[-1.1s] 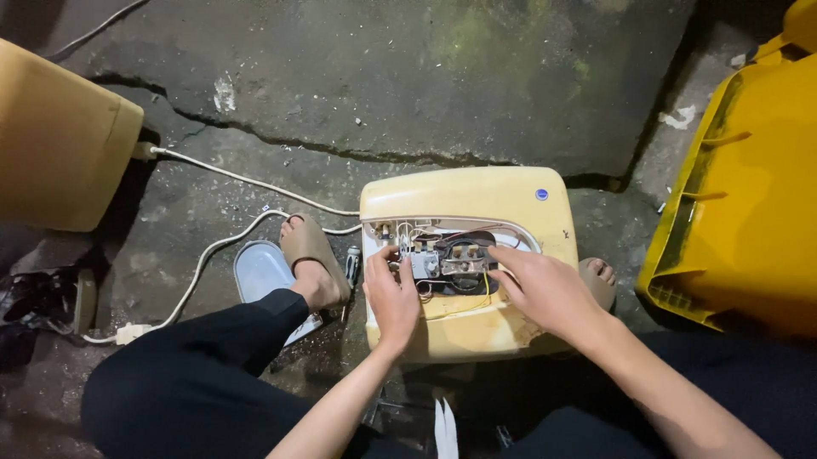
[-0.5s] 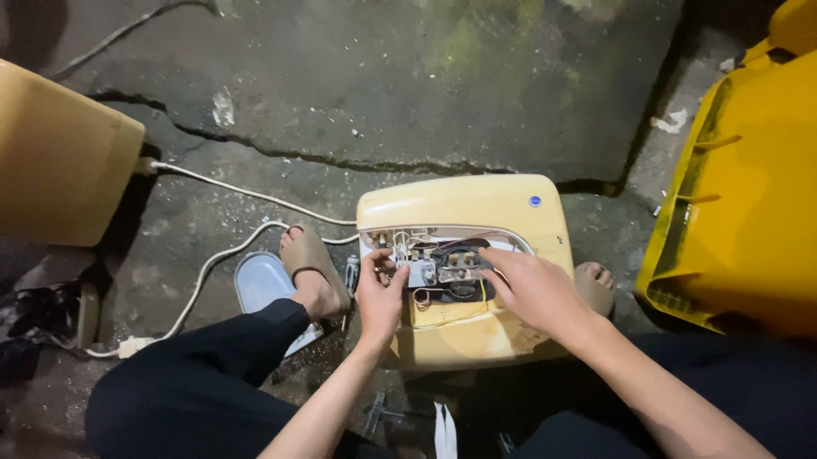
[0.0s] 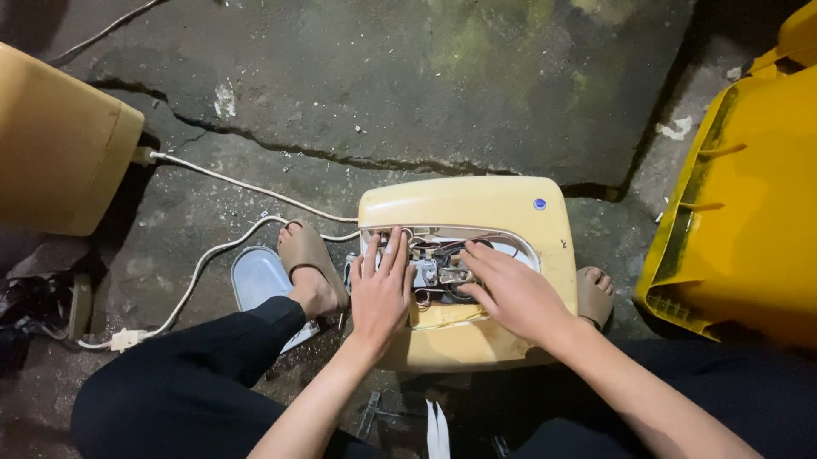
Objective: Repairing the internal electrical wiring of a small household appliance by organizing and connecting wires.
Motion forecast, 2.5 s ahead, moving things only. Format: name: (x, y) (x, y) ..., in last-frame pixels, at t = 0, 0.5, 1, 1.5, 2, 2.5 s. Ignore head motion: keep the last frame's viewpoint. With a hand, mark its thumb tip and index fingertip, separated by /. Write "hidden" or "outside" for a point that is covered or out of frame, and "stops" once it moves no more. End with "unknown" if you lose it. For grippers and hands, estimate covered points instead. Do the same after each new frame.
left hand: (413, 265)/(406, 234) (413, 264)/(411, 235) (415, 263)/(411, 238) (401, 287)/(409, 272) (406, 271)/(397, 256) (407, 269)/(394, 251)
right hand: (466, 288)/(461, 256) (448, 294)/(444, 255) (451, 292)/(448, 253) (490, 266)/(483, 235) (499, 261)/(490, 232) (491, 259)/(484, 236)

